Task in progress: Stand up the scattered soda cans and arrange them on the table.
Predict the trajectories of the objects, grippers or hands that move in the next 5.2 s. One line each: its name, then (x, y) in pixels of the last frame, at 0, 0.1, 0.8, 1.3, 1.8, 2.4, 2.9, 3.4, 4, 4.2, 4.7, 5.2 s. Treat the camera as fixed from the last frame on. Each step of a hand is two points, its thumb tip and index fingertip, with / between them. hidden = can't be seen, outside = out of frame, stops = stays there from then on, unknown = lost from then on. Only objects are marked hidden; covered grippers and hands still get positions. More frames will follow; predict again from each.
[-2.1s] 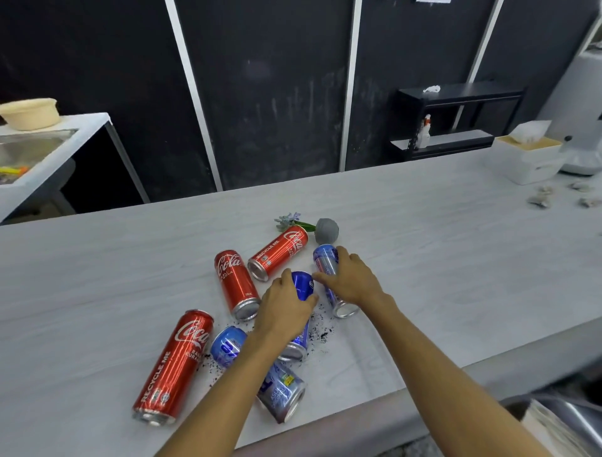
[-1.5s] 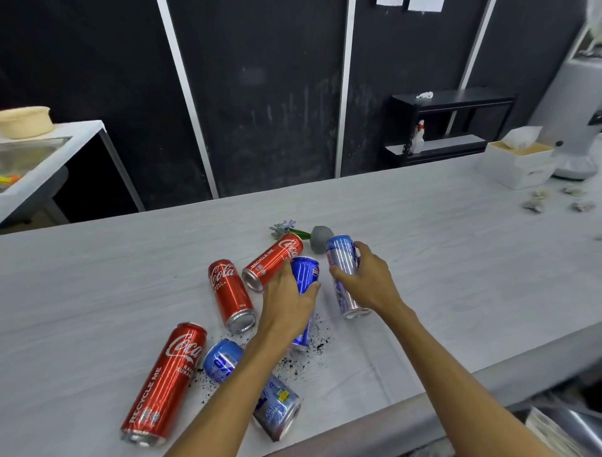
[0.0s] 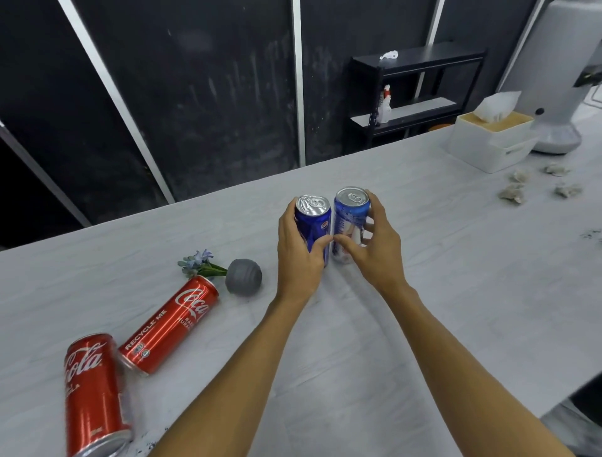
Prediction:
light blue Revive can: (349, 224) (348, 221) (347, 213) stops
red Coca-Cola can: (96, 396) (96, 396) (96, 396) (96, 396) (96, 396) (96, 396) (108, 395) (106, 382) (103, 376) (97, 368) (142, 338) (265, 308)
red Coca-Cola can: (169, 324) (169, 324) (169, 324) (169, 324) (169, 324) (169, 324) (166, 326) (173, 315) (169, 306) (168, 308) (207, 311) (316, 287)
left hand: (327, 234)/(296, 201) (328, 231)/(297, 198) (328, 224)/(297, 192) (327, 223)/(292, 192) (302, 252)/(270, 217) (145, 330)/(108, 292) (105, 351)/(73, 330) (110, 342)/(74, 323) (111, 337)/(74, 336) (106, 328)/(68, 323) (159, 306)/(105, 283) (293, 296)/(247, 259)
right hand: (334, 233)/(364, 194) (334, 230)/(364, 192) (333, 222)/(362, 184) (333, 219)/(368, 183) (335, 243)/(361, 211) (196, 305)/(216, 268) (134, 315)/(159, 289) (130, 323)/(163, 269) (143, 317)/(176, 259) (135, 325)/(178, 260) (173, 318)/(215, 263) (290, 291)/(332, 244)

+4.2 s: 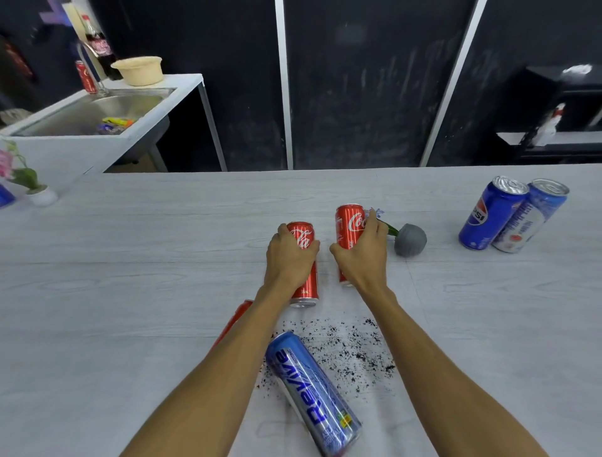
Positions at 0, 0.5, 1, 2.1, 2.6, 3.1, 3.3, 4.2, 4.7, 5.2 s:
red Coca-Cola can: (302, 264) (350, 252) (452, 263) (510, 238) (510, 236) (506, 236) (508, 230) stops
red Coca-Cola can: (351, 242) (396, 251) (496, 264) (544, 242) (543, 242) (542, 242) (549, 232) stops
red Coca-Cola can: (233, 322) (233, 322) (233, 322) (233, 322) (233, 322) (233, 322) (233, 322) (233, 322) (233, 322) (245, 337)
light blue Revive can: (313, 393) (313, 393) (313, 393) (313, 393) (313, 393) (313, 393) (313, 393) (313, 393) (313, 393) (296, 410)
left hand: (319, 238)/(289, 227) (374, 232)/(334, 205) (491, 260)/(451, 219) (542, 238)/(502, 202) (544, 239)/(503, 204) (543, 236)/(499, 202) (538, 243)/(490, 206) (385, 308)/(373, 265) (259, 339)/(244, 293) (260, 352)/(240, 303)
right hand: (331, 245)/(372, 208) (378, 245)/(419, 216) (480, 258)/(535, 231) (541, 240)/(589, 214) (540, 238)/(587, 213) (544, 237)/(599, 213) (550, 246)/outside (405, 322)/(418, 285) (272, 367)/(288, 314) (263, 383)/(288, 320)

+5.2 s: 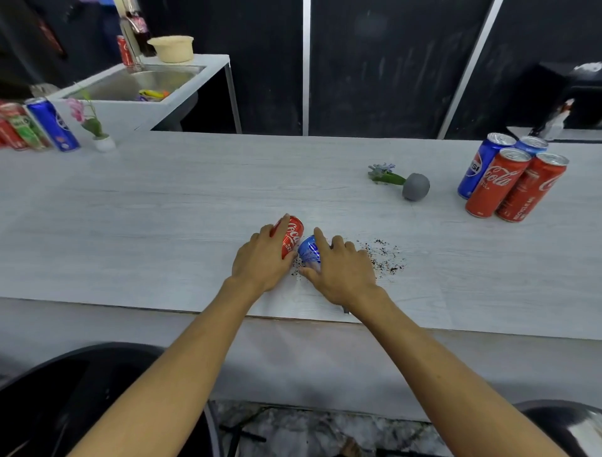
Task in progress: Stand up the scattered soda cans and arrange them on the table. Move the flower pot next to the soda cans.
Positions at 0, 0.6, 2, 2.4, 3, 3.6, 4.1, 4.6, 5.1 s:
red Coca-Cola can: (280, 247) (284, 231) (498, 211) (501, 206) (507, 203) (506, 202) (510, 199) stops
light blue Revive can: (326, 271) (334, 259) (539, 219) (546, 213) (547, 210) (546, 209) (548, 208) (554, 209) (554, 209)
left hand: (296, 248)/(282, 212) (301, 231)/(281, 197) (529, 210)/(495, 174) (530, 210)/(499, 173) (533, 207)/(505, 171) (531, 207)/(503, 170) (532, 206)/(499, 169) (454, 218)/(441, 190) (396, 208)/(388, 187)
right hand: (300, 264)/(318, 225) (311, 246)/(332, 221) (531, 206)/(572, 187) (538, 205)/(584, 184) (541, 204)/(584, 184) (541, 203)/(583, 183) (545, 208)/(599, 187) (487, 238)/(517, 220) (412, 211)/(427, 186)

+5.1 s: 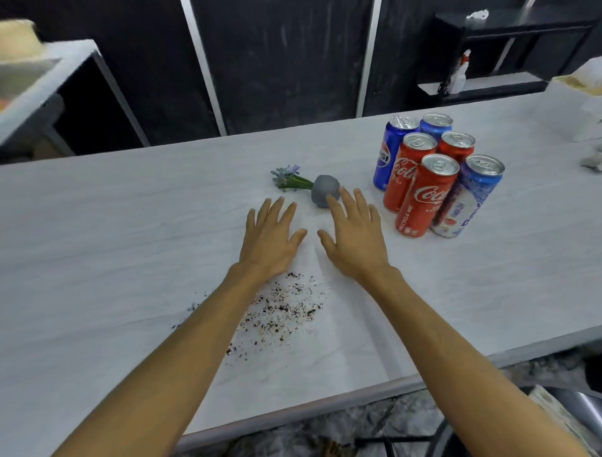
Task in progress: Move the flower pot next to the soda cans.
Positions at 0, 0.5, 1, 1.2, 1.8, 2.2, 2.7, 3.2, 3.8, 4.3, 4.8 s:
small gray flower pot with blue flowers: (323, 190) (320, 186) (324, 186) (335, 185) (348, 184) stops
left hand: (303, 226)/(291, 199) (293, 215)/(283, 195) (293, 215)/(283, 194) (293, 215)/(283, 194) (310, 208)/(300, 188) (311, 209)/(301, 189) (311, 208)/(301, 189) (311, 208)/(301, 189) (311, 224)/(308, 202) (353, 268)/(354, 238) (493, 386)/(509, 348)
right hand: (320, 227)/(332, 192) (308, 191)/(320, 168) (307, 193)/(325, 170) (318, 189)/(339, 169) (331, 187)/(359, 171) (337, 187)/(364, 169) (340, 184)/(366, 167) (339, 185)/(369, 166) (331, 226)/(349, 203) (368, 280)/(385, 255) (493, 401)/(512, 370)

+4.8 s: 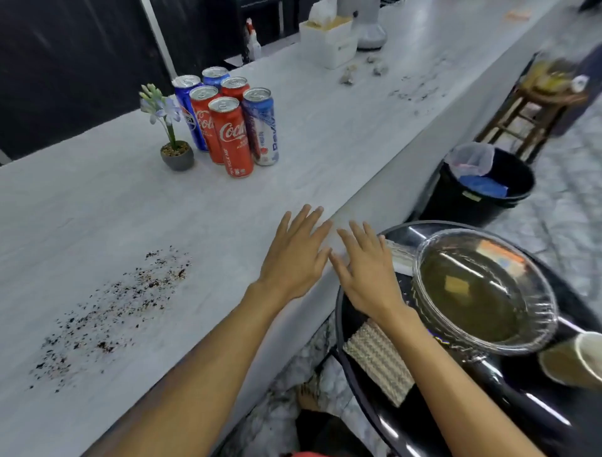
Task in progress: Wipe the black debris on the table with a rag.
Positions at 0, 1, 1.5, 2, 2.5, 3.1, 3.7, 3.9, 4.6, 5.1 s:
brown knitted rag: (381, 360) (381, 352) (378, 342) (370, 286) (259, 248) (239, 247) (249, 238) (234, 246) (246, 250) (231, 266)
left hand: (328, 242)/(330, 215) (374, 347)/(386, 336) (375, 331)/(385, 331) (354, 268)/(370, 262) (212, 238)/(243, 221) (160, 208)/(174, 188) (117, 225)/(121, 207) (116, 225)/(120, 207) (117, 229)/(119, 210) (115, 234)/(116, 214)
right hand: (333, 252)/(339, 227) (389, 364)/(400, 350) (392, 348)/(395, 343) (376, 289)/(383, 280) (250, 250)/(259, 233) (197, 229)/(196, 213) (186, 233)/(180, 210) (164, 241)/(161, 216) (168, 249)/(174, 220) (159, 252)/(150, 239)

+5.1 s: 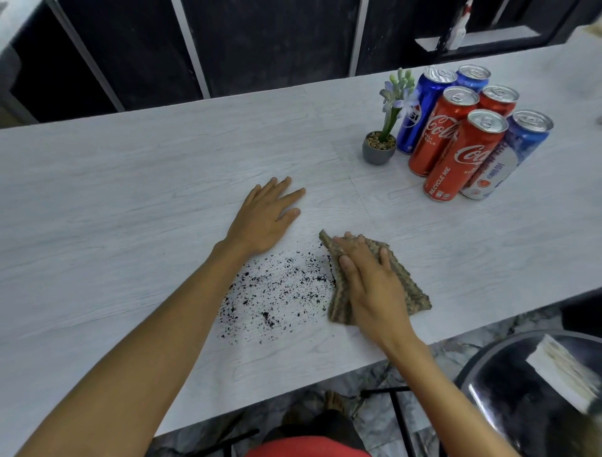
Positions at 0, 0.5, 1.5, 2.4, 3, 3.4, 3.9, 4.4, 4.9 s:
brown knitted rag: (371, 280) (370, 269) (384, 250) (347, 226) (359, 235) (369, 245) (376, 261) (371, 287) (365, 286)
left hand: (297, 207)/(302, 186) (296, 207)/(302, 185) (296, 207)/(302, 185) (276, 210)/(284, 189) stops
right hand: (344, 254)/(335, 233) (332, 256)/(338, 225) (346, 237)/(350, 208) (311, 222)/(305, 195) (325, 232)/(314, 205) (332, 237)/(328, 208) (335, 250)/(346, 214) (338, 268)/(335, 241) (326, 273)/(333, 238)

